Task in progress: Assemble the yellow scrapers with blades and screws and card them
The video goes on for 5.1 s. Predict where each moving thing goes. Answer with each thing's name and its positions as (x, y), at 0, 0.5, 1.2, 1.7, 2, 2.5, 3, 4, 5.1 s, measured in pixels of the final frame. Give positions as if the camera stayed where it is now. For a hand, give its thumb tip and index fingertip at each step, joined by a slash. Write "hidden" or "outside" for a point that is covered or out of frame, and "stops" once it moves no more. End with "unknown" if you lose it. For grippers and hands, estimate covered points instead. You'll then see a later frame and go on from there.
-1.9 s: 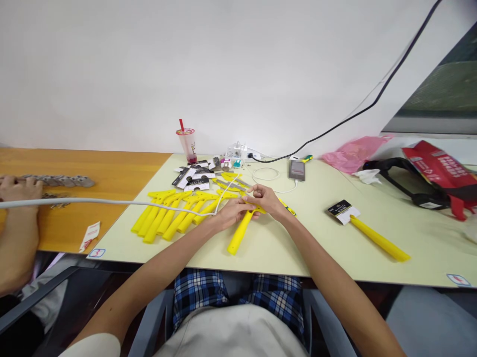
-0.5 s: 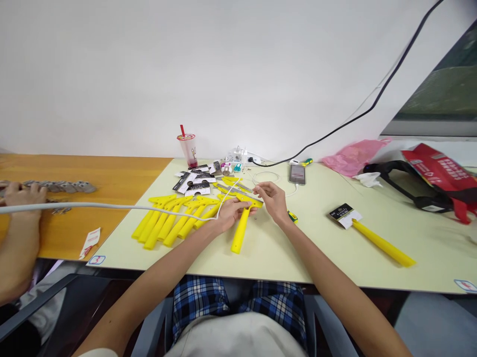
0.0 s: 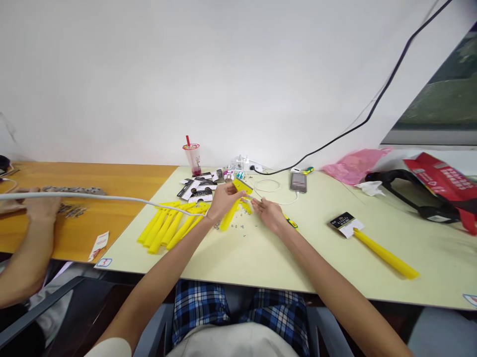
yellow T-shaped scraper: (233, 205) (244, 204) (242, 207) (239, 204) (239, 204) (239, 207) (241, 204) (241, 204) (221, 192)
left hand: (249, 192)/(245, 192) (246, 201)/(254, 198) (242, 204)/(251, 202) (240, 201)/(249, 201) (240, 201)/(249, 200) (239, 203)/(249, 201) (232, 203)/(250, 200) (239, 204)/(253, 197) (229, 179)/(229, 179)

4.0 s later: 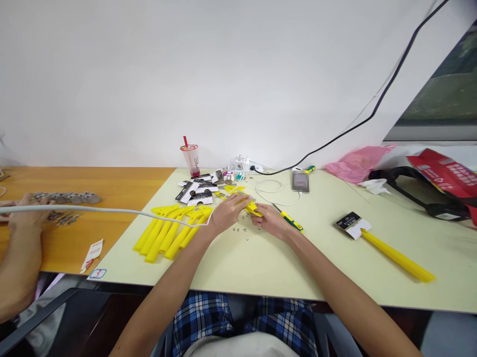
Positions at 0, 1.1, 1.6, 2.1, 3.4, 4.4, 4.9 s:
yellow T-shaped scraper: (243, 206) (221, 195) (231, 207) (238, 225) (239, 231) stops
left hand: (241, 206)/(255, 198) (230, 181)/(230, 180) (237, 185)/(234, 184) (251, 204)/(242, 190) (261, 215)/(252, 200) (258, 211)/(259, 210) (257, 211)/(257, 211)
right hand: (249, 205)/(255, 211) (238, 181)/(247, 187) (253, 211)/(263, 210) unknown

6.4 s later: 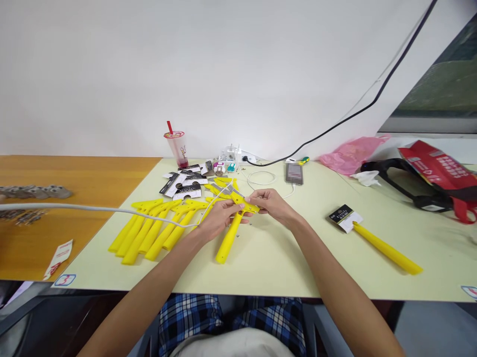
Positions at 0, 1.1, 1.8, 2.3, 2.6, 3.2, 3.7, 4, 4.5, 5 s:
yellow T-shaped scraper: (233, 231) (231, 229) (232, 230) (232, 228) (224, 220) (205, 209) (209, 215) (212, 220) (218, 228) (220, 239)
thin metal blade: hidden hidden hidden hidden (249, 190) hidden hidden hidden (231, 192) hidden
left hand: (250, 204)/(248, 205) (248, 204)/(248, 204) (249, 207)/(249, 206) (247, 204)/(247, 204) (236, 194)/(235, 194) (212, 184)/(211, 185) (218, 190)/(217, 191) (223, 195)/(218, 196) (232, 204)/(233, 206) (241, 220)/(243, 220)
right hand: (244, 199)/(250, 204) (246, 201)/(256, 204) (246, 200)/(256, 205) (246, 198)/(254, 206) (249, 190)/(253, 203) (231, 230)/(234, 227) (237, 196)/(246, 204) (245, 186)/(251, 195) (234, 196)/(242, 205) (229, 209)/(236, 208)

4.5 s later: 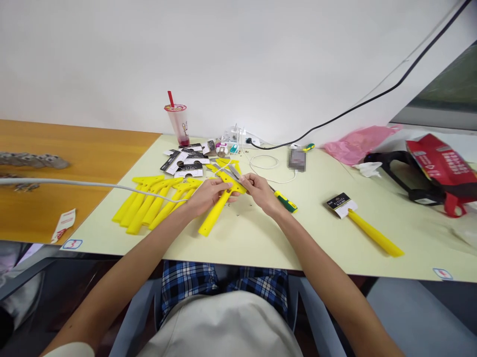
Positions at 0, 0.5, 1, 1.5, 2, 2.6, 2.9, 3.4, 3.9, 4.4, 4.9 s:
yellow T-shaped scraper: (219, 206) (221, 217) (214, 196) (207, 188) (209, 191) (212, 195) (212, 195) (212, 195) (212, 196) (213, 198) (216, 206)
left hand: (235, 185)/(235, 186) (243, 200)/(245, 200) (223, 171)/(219, 174) (208, 163)/(204, 166) (214, 165)/(209, 167) (219, 171)/(217, 172) (220, 171)/(218, 173) (221, 171)/(217, 173) (222, 173)/(218, 174) (225, 175)/(221, 176) (233, 185)/(231, 185)
right hand: (238, 177)/(245, 186) (231, 189)/(237, 189) (237, 191)/(240, 194) (231, 197)/(229, 198) (229, 195)/(229, 194) (234, 191)/(231, 191) (236, 192)/(233, 193) (237, 214)/(238, 213) (237, 216)/(239, 216) (237, 193)/(238, 195) (235, 187)/(236, 189)

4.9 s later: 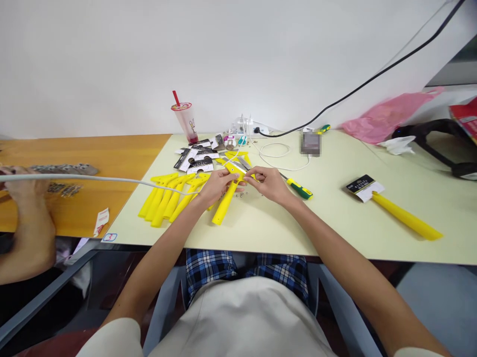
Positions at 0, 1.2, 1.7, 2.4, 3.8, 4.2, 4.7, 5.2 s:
yellow T-shaped scraper: (227, 197) (227, 197) (230, 187) (234, 172) (225, 182) (223, 183) (221, 186) (224, 188)
thin metal blade: hidden (241, 168) (241, 160) (243, 153) (253, 157) (247, 155) (246, 152) hidden
left hand: (242, 175)/(241, 176) (245, 173)/(241, 174) (245, 176)/(234, 152) (238, 179)/(253, 163) (232, 171)/(231, 155) (232, 168)/(228, 154) (232, 172)/(229, 153) (235, 176)/(233, 159)
right hand: (245, 178)/(246, 180) (244, 176)/(254, 182) (248, 164)/(258, 175) (251, 162)/(257, 173) (260, 155)/(263, 160) (258, 159)/(262, 163) (260, 160)/(264, 164) (272, 149)/(273, 155)

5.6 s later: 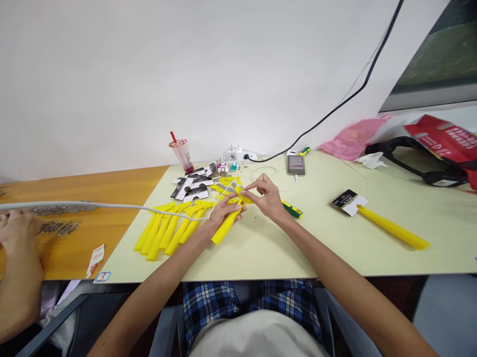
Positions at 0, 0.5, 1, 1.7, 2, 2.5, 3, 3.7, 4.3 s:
right hand: (241, 191)/(244, 191) (237, 197)/(244, 195) (239, 197)/(246, 197) (240, 197)/(244, 195) (240, 198)/(247, 194) (241, 199)/(247, 198) (259, 191)/(259, 185) (265, 182)/(267, 185) (263, 180)/(268, 186)

